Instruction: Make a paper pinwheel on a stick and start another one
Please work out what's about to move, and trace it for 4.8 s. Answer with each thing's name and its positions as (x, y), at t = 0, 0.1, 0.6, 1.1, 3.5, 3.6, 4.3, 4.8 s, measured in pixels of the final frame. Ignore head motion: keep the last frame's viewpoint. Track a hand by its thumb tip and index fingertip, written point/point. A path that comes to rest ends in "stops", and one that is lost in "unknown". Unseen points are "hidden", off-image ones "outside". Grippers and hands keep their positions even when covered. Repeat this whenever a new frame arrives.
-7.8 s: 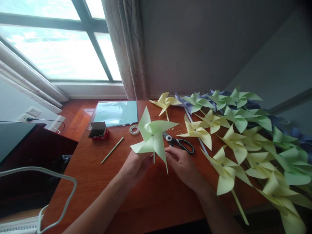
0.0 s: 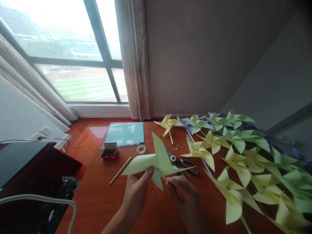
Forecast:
light green paper pinwheel on a stick: (157, 164) (157, 165) (157, 165) (157, 166) (167, 164) (165, 163) (161, 164) (158, 167)
left hand: (154, 166)/(153, 155) (154, 168)/(152, 156) (153, 170)/(153, 159) (153, 171)/(150, 157) (152, 165)/(159, 163) (145, 162)/(155, 161) (158, 172)/(158, 157) (161, 172)/(156, 157)
right hand: (170, 184)/(166, 184) (170, 184)/(166, 183) (170, 185)/(166, 185) (170, 185)/(167, 186) (182, 186)/(178, 193) (182, 186)/(179, 191) (180, 197)/(177, 196) (177, 202)/(174, 204)

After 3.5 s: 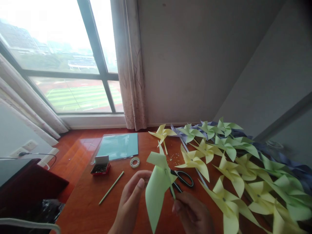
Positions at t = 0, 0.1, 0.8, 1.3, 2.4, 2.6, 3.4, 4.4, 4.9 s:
light green paper pinwheel on a stick: (161, 178) (159, 176) (154, 179) (152, 182) (153, 178) (153, 178) (152, 183) (161, 177) (153, 186)
left hand: (145, 179)/(152, 177) (138, 177)/(149, 175) (151, 187)/(151, 171) (153, 187)/(150, 171) (152, 183)/(153, 178) (154, 184)/(153, 177) (150, 191)/(150, 178) (146, 186)/(150, 167) (137, 181)/(143, 163)
right hand: (176, 201)/(173, 210) (176, 201)/(173, 208) (175, 214)/(171, 214) (172, 221)/(168, 224) (174, 213)/(169, 209) (173, 212)/(169, 211) (172, 208)/(168, 212) (178, 197)/(175, 197) (174, 207)/(170, 211)

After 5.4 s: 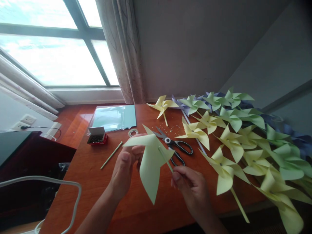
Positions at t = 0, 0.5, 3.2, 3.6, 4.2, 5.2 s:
light green paper pinwheel on a stick: (153, 155) (152, 156) hidden (235, 147) (227, 143) (181, 139)

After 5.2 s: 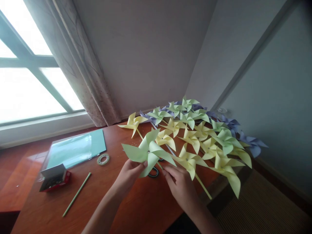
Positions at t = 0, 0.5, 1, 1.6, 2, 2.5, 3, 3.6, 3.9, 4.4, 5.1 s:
light green paper pinwheel on a stick: (148, 152) (147, 151) (158, 147) (212, 126) (208, 127) stops
left hand: (150, 162)/(151, 158) (153, 161)/(152, 157) (153, 161)/(155, 156) (150, 160)/(154, 158) (150, 159)/(154, 158) (145, 159)/(147, 162) (131, 171)/(131, 176) (131, 173)/(131, 179) (130, 174)/(130, 179) (114, 168)/(116, 170) (106, 151)/(103, 147)
right hand: (165, 169)/(159, 171) (164, 169)/(160, 169) (179, 158)/(176, 157) (227, 135)/(224, 135) (225, 135)/(222, 136) (186, 154)/(182, 156) (134, 171)/(130, 172) (135, 172)/(130, 173) (135, 173)/(129, 172) (133, 177)/(128, 178) (131, 179)/(126, 181)

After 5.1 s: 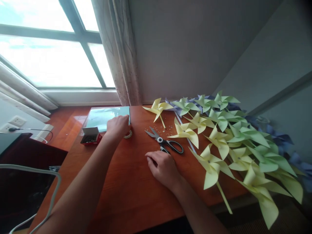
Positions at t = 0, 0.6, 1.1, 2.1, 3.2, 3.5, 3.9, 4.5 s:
light blue square paper sheet: (111, 117) (112, 116) (115, 113) (156, 157) (144, 177) (143, 181) stops
black and grey scissors: (163, 142) (163, 142) (163, 142) (163, 142) (163, 142) (164, 144) (155, 148) (115, 159)
left hand: (130, 125)/(127, 122) (128, 120)/(124, 122) (128, 115)/(125, 117) (142, 190)/(149, 187) (146, 209)/(149, 213) (149, 205)/(151, 203) (152, 173)/(150, 157) (112, 164)/(111, 161)

